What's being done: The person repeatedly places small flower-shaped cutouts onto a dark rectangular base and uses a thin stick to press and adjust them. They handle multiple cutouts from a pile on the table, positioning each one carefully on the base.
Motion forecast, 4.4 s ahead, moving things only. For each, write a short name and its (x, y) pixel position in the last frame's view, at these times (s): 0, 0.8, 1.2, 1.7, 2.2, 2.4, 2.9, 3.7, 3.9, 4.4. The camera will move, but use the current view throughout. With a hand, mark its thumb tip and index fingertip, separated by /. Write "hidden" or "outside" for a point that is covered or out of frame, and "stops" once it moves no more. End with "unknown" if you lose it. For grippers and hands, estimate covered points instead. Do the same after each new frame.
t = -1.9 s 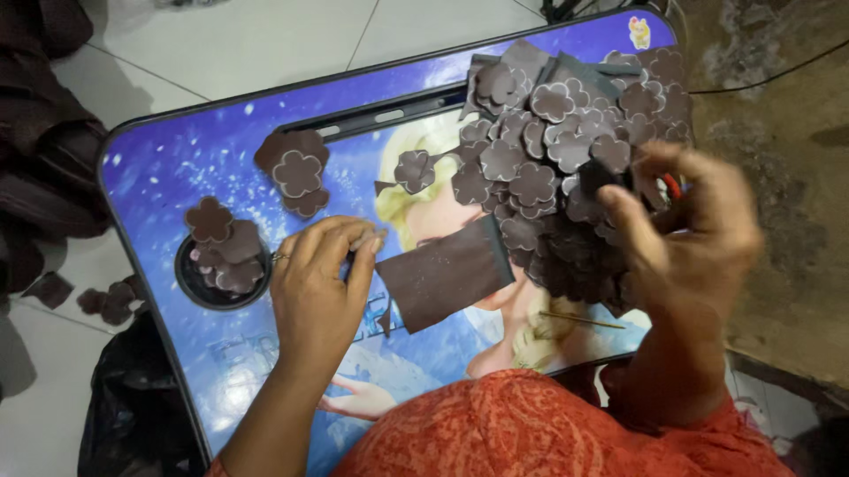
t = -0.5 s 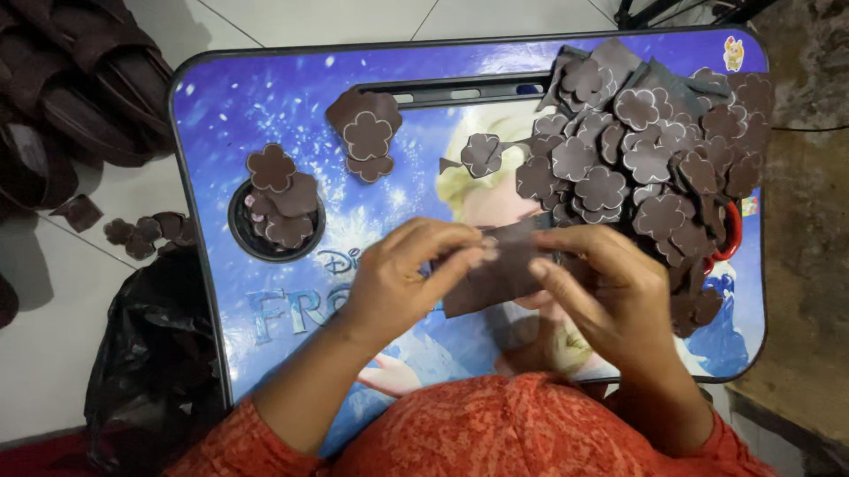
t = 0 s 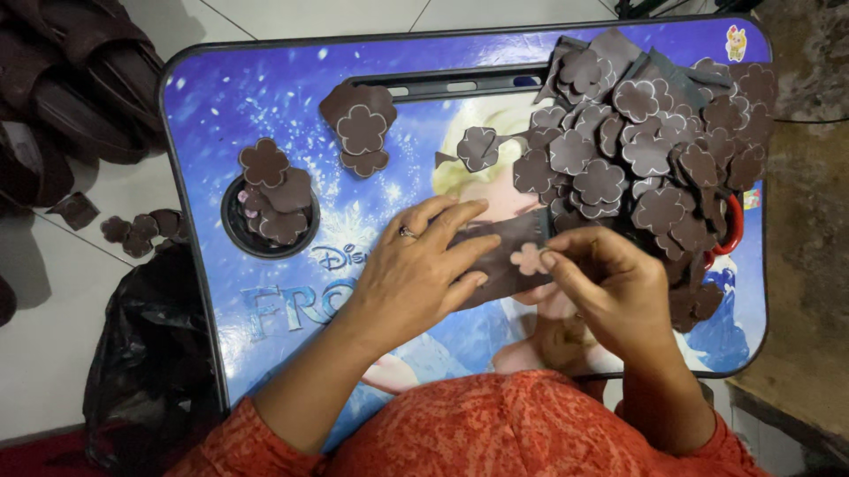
pale pink flower cutout: (528, 258) (496, 258) (485, 256) (482, 266) (483, 267) (484, 268) (500, 257) (521, 253) (521, 252) (484, 265)
thin golden stick: hidden hidden hidden hidden hidden hidden hidden (559, 259) (561, 259) (523, 270)
left hand: (480, 282)/(490, 241) (460, 286)/(460, 240) (464, 284)/(463, 240) (462, 280)/(473, 242) (465, 277)/(473, 245) (465, 279)/(470, 248) (464, 286)/(473, 241) (440, 275)/(456, 232) (450, 282)/(461, 245) (449, 285)/(447, 255)
right hand: (550, 258)/(552, 246) (521, 256)/(519, 247) (511, 251)/(506, 241) (503, 259)/(504, 248) (505, 260)/(506, 243) (520, 275)/(521, 244) (513, 281)/(522, 243) (526, 277)/(543, 247) (523, 276)/(542, 246) (487, 291)/(509, 259)

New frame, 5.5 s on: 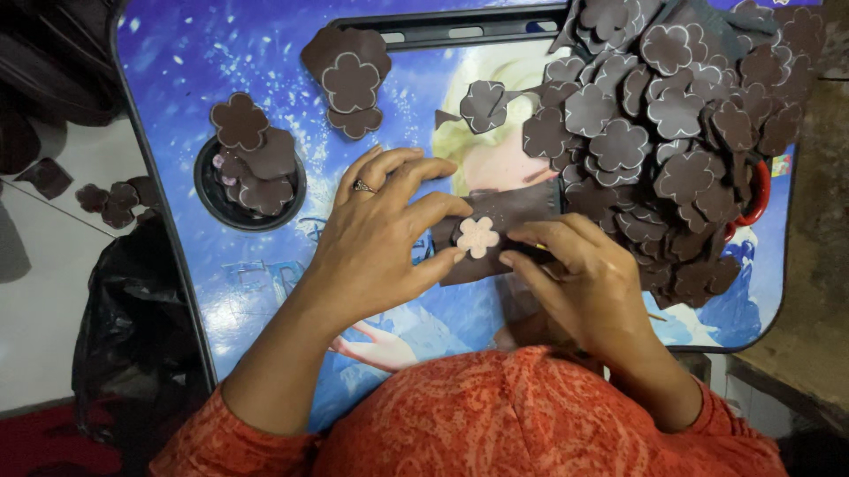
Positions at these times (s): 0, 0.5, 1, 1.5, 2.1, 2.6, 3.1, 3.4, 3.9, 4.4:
thin golden stick: (541, 246) (530, 248) (528, 255) (530, 255) (528, 262) (528, 259) (527, 255) hidden hidden hidden
left hand: (458, 252)/(460, 217) (455, 249)/(460, 221) (459, 249)/(463, 220) (460, 249)/(459, 224) (456, 254)/(459, 223) (457, 253)/(459, 226) (458, 251)/(460, 225) (461, 245)/(459, 202) (464, 292)/(478, 255) (456, 300)/(476, 238)
right hand: (508, 256)/(519, 231) (498, 254)/(509, 229) (498, 255)/(506, 232) (497, 255)/(510, 236) (501, 257)/(509, 240) (495, 255)/(509, 241) (494, 252)/(509, 241) (497, 254)/(494, 226) stops

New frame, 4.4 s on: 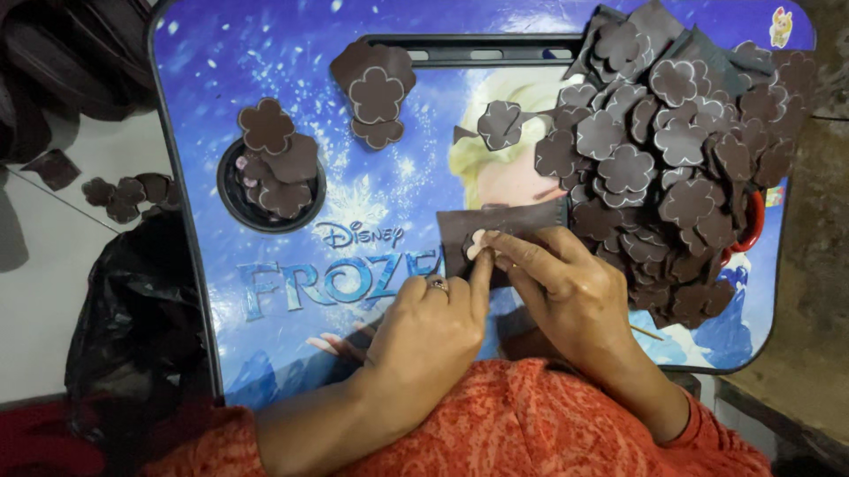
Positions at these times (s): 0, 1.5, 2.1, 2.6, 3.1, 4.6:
pale pink flower cutout: (483, 245) (501, 243) (501, 243) (503, 244) (499, 245) (496, 243)
thin golden stick: hidden (528, 289) (539, 273) (546, 261) (545, 256) (553, 270)
brown leather flower piece: (475, 245) (497, 242) (497, 242) (499, 242) (492, 241) (489, 239)
left hand: (458, 311)/(480, 251) (474, 322)/(497, 253) (478, 321)/(497, 254) (478, 321)/(500, 249) (475, 313)/(487, 251) (468, 299)/(496, 239)
right hand: (507, 266)/(497, 235) (511, 285)/(517, 274) (531, 261)/(532, 256) (539, 246)/(536, 242) (544, 247)/(545, 245) (553, 259)/(553, 257)

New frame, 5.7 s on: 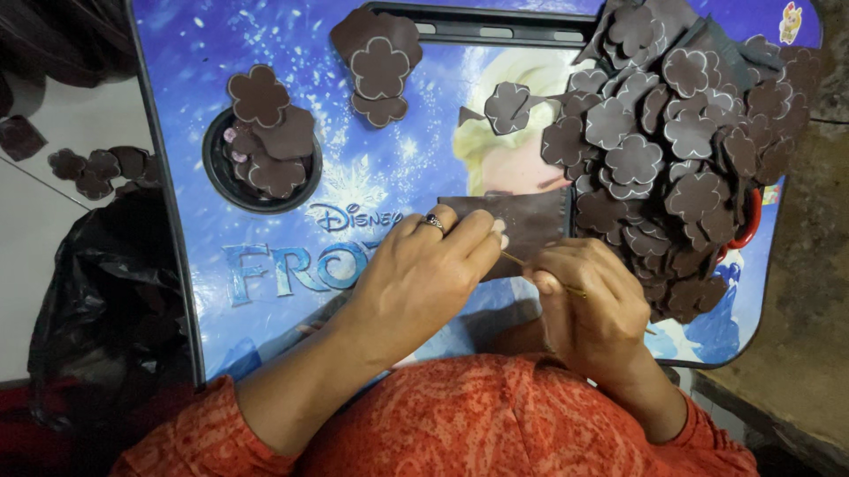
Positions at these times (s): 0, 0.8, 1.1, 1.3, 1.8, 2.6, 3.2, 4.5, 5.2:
thin golden stick: (545, 274) (552, 256) (552, 264) (552, 271) (545, 274) (533, 275) (528, 276) (533, 281) (539, 277)
left hand: (475, 261)/(486, 242) (469, 262)/(490, 234) (471, 261)/(488, 237) (472, 261)/(491, 235) (473, 261)/(488, 238) (467, 241)/(490, 234) (467, 243)/(490, 235) (493, 252)/(491, 239) (485, 252)/(489, 236)
right hand: (542, 264)/(544, 262) (556, 247)/(556, 244) (552, 254)/(554, 252) (550, 262)/(552, 260) (545, 265)/(545, 263) (521, 267)/(522, 265) (524, 271)/(526, 269) (529, 274)/(532, 272) (540, 267)/(540, 267)

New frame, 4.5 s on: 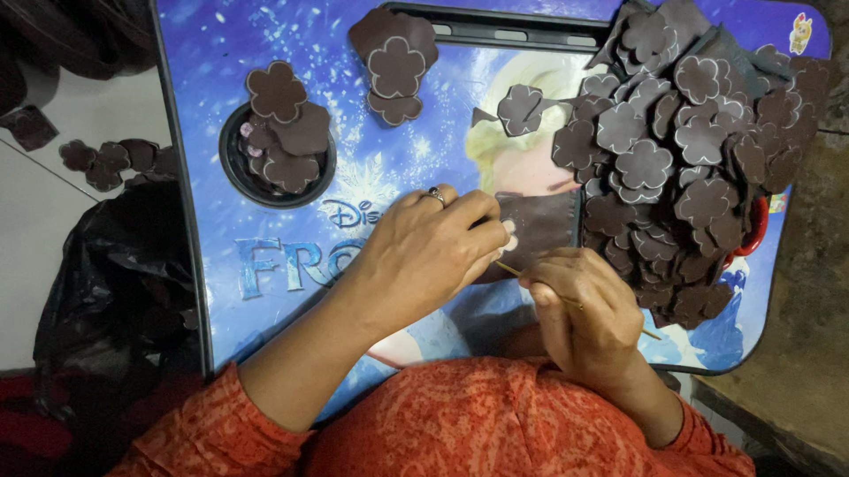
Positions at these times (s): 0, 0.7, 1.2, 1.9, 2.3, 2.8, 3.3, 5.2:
pale pink flower cutout: (505, 236) (504, 238) (503, 236) (500, 236) (502, 236) (502, 237) (468, 193) (469, 233)
thin golden stick: (539, 284) (545, 279) (547, 276) (552, 267) (553, 274) (560, 256) (554, 237) hidden
left hand: (499, 254)/(498, 240) (491, 254)/(495, 238) (494, 253)/(494, 240) (478, 261)/(492, 234) (477, 260)/(495, 231) (493, 266)/(497, 231) (464, 198)/(449, 182) (457, 210)/(467, 190)
right hand: (535, 276)/(538, 274) (546, 270)/(546, 270) (545, 268)/(546, 266) (550, 260)/(556, 257) (551, 269)/(554, 267) (604, 253)/(585, 252) (540, 243)/(535, 222) outside

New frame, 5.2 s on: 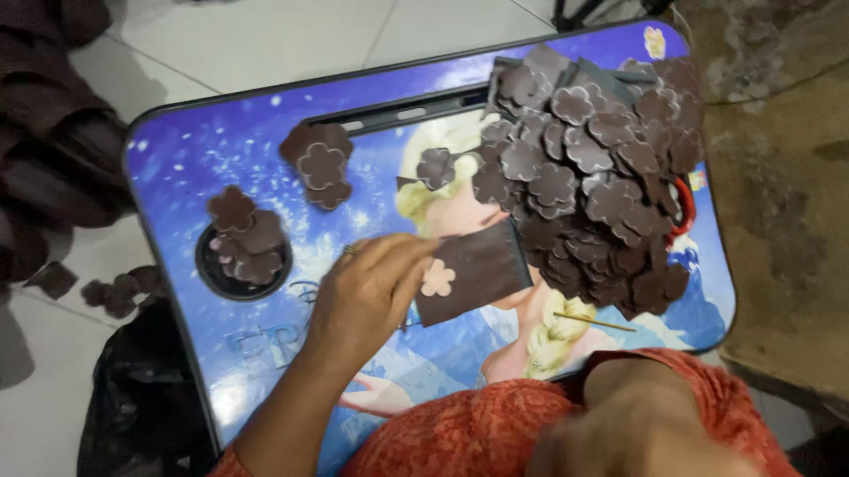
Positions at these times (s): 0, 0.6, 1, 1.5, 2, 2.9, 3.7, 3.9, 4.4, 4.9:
pale pink flower cutout: (436, 278) (439, 274) (507, 240) (501, 258) (455, 273) stops
brown leather flower piece: (321, 166) (323, 158) (424, 220) (446, 268) (439, 276) (442, 279) stops
left hand: (421, 261)/(424, 241) (339, 177)/(310, 138) (413, 241)/(415, 229) (439, 293)/(431, 248) (434, 293)/(431, 259) (440, 294)/(433, 266) (437, 293)/(433, 267) (436, 293)/(433, 267) (438, 293)/(433, 267) (437, 297)/(449, 269)
right hand: outside (440, 294)/(438, 257) (519, 250)/(518, 236) (521, 256)/(518, 242) (472, 262)/(463, 251) (485, 271)/(480, 245) (472, 293)/(470, 257) stops

